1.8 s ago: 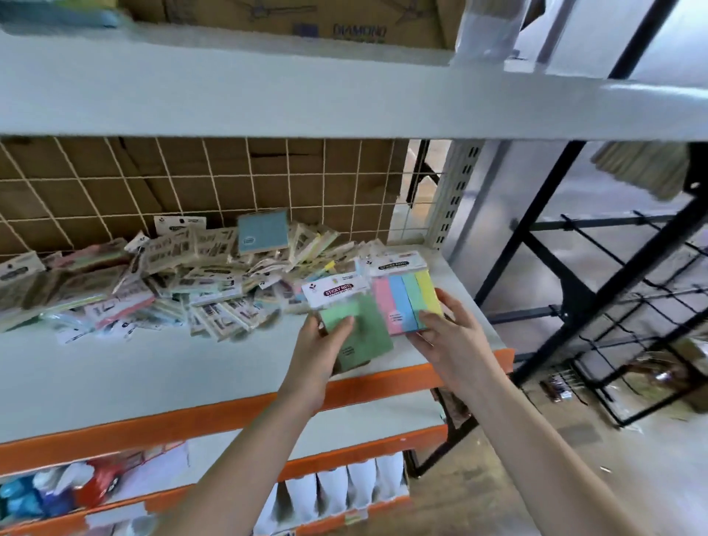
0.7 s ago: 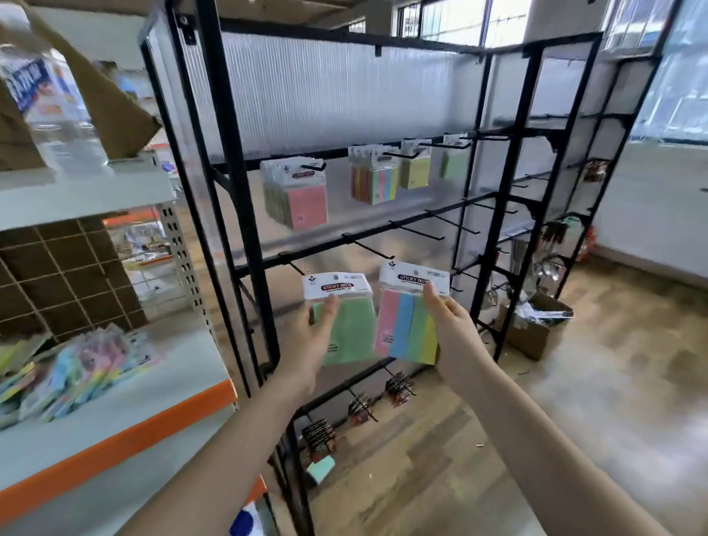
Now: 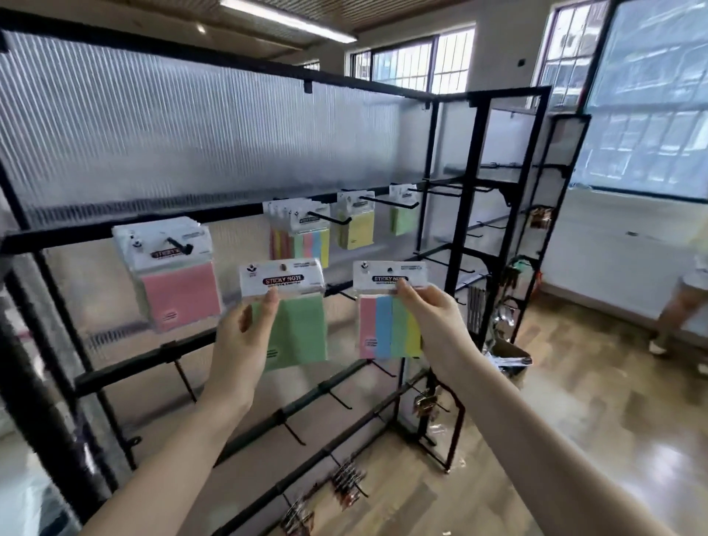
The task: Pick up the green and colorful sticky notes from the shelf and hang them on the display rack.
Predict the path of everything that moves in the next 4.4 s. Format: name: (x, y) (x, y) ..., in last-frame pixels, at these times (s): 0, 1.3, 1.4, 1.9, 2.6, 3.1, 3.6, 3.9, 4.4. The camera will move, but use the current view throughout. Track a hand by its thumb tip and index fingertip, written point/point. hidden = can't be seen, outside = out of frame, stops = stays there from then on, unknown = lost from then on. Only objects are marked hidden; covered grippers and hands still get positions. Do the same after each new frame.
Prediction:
green sticky note pack: (288, 316) (332, 258) (331, 257) (318, 261) (329, 268) (425, 257) (465, 217) (462, 215) (466, 209)
multicolor striped sticky note pack: (389, 313) (362, 246) (362, 247) (345, 248) (316, 242) stops
left hand: (276, 290)/(284, 312) (327, 241)/(317, 262) (325, 241)/(314, 262) (307, 245)/(308, 268) (322, 257)/(315, 263) (421, 242)/(417, 245) (464, 189)/(461, 195) (462, 189)/(456, 198) (464, 189)/(464, 196)
right hand: (396, 278)/(393, 298) (352, 214)/(349, 233) (354, 211)/(350, 234) (339, 213)/(341, 238) (344, 237)/(345, 246) (424, 231)/(419, 243) (468, 193)/(478, 205) (466, 191)/(473, 204) (464, 189)/(467, 204)

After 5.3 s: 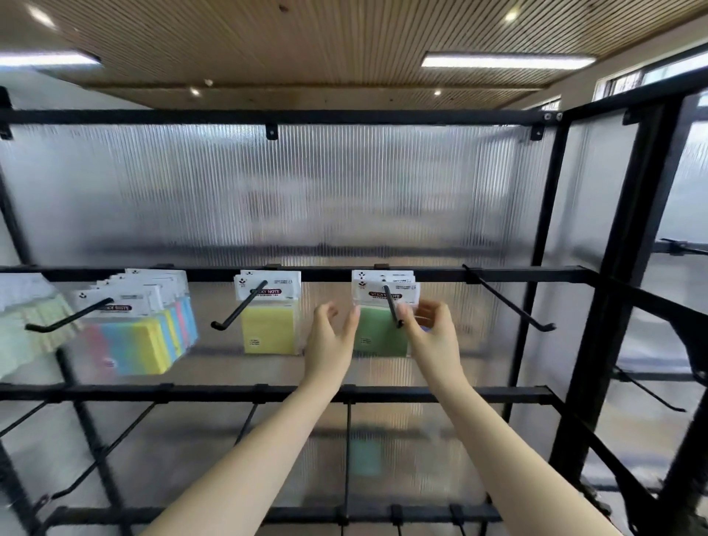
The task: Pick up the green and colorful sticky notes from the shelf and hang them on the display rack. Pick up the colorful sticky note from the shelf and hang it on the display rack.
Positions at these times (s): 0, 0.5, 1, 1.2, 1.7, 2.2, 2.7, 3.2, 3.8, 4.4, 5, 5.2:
left hand: (356, 307)/(336, 302) (316, 383)/(318, 383) (91, 482)/(101, 473) outside outside outside outside outside outside outside outside outside
right hand: (399, 306)/(414, 299) (379, 372)/(388, 372) (150, 460)/(175, 434) outside/(14, 501) outside outside outside outside outside outside outside outside

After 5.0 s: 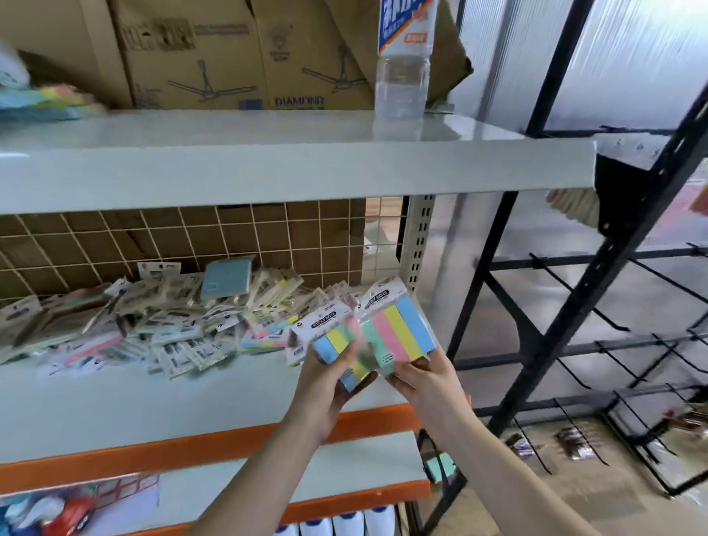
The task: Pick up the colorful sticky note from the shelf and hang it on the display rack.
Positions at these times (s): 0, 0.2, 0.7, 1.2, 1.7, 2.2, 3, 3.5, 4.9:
multicolor striped sticky note pack: (336, 343) (372, 347) (522, 381) outside outside outside outside outside outside
multicolor striped sticky note pack: (394, 326) (426, 339) (656, 418) outside outside outside outside outside outside
left hand: (361, 346)/(352, 329) (405, 357)/(386, 335) (585, 420)/(535, 374) outside outside outside outside outside outside
right hand: (390, 363)/(398, 335) (421, 376)/(419, 354) (629, 366)/(643, 406) outside outside outside outside outside outside

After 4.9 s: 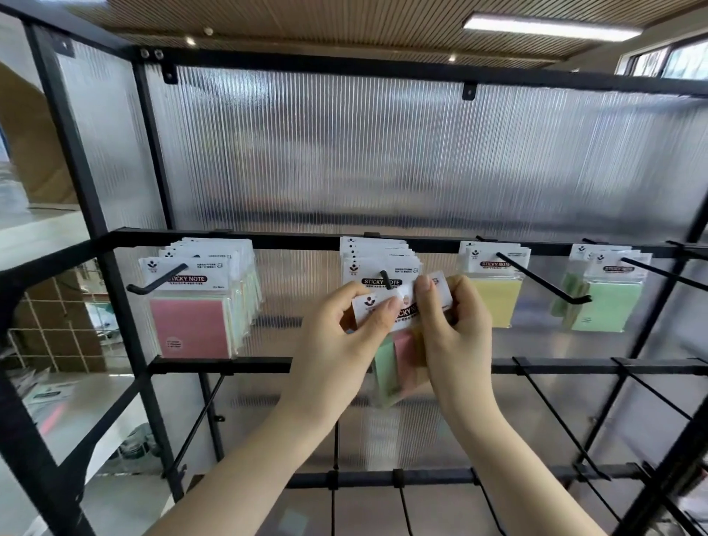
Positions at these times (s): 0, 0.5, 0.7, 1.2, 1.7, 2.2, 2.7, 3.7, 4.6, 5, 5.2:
multicolor striped sticky note pack: (404, 340) (395, 338) (393, 334) (377, 307) stops
left hand: (406, 297)/(396, 314) (381, 296)/(389, 307) (384, 295)/(373, 292) (364, 278)/(347, 277) (322, 324)/(323, 338) (175, 456)/(187, 454) outside outside outside outside outside
right hand: (421, 277)/(426, 311) (416, 279)/(415, 306) (415, 286)/(414, 302) (409, 280)/(413, 287) (414, 341)/(403, 349) (275, 398)/(274, 407) outside outside outside outside outside

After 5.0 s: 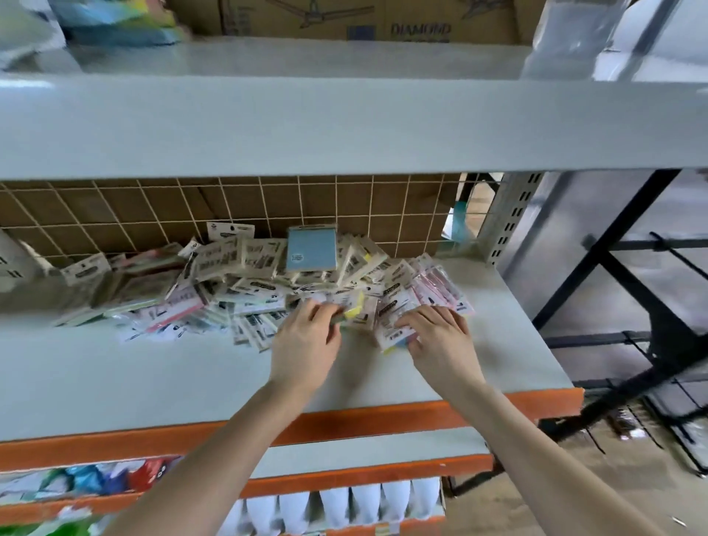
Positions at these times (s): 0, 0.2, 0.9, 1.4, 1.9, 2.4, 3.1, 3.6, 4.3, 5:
multicolor striped sticky note pack: (335, 306) (326, 295) (468, 338) outside outside outside outside outside outside outside
multicolor striped sticky note pack: (397, 320) (407, 312) (529, 342) outside outside outside outside outside outside outside
left hand: (332, 331)/(334, 315) (318, 308)/(318, 307) (469, 377)/(469, 341) outside outside outside outside outside outside outside
right hand: (416, 339)/(398, 325) (424, 325)/(417, 315) (535, 368)/(539, 340) outside outside outside outside outside outside outside

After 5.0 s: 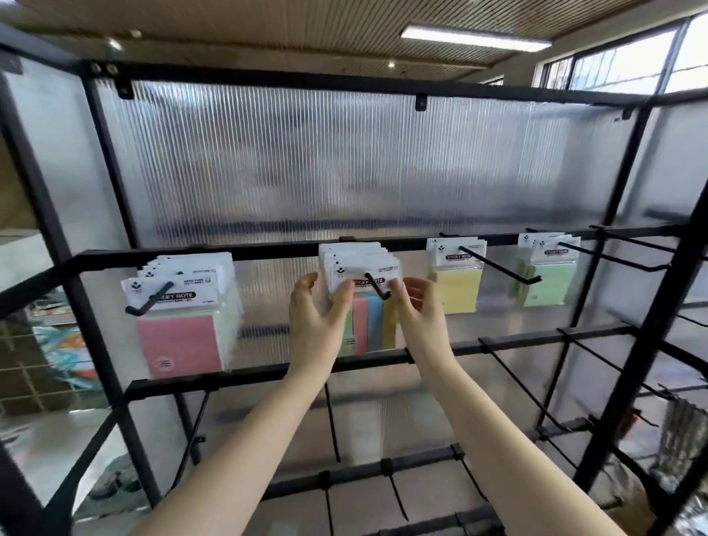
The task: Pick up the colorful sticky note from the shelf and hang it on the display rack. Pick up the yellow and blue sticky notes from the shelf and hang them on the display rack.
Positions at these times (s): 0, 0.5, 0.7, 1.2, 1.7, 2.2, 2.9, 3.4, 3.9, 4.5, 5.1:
left hand: (353, 282)/(325, 271) (308, 359)/(309, 358) (279, 406)/(287, 400) outside/(93, 524) outside outside outside outside outside outside outside
right hand: (393, 280)/(400, 277) (385, 352)/(374, 362) (349, 384)/(347, 385) (148, 477)/(144, 499) outside outside outside outside outside outside outside

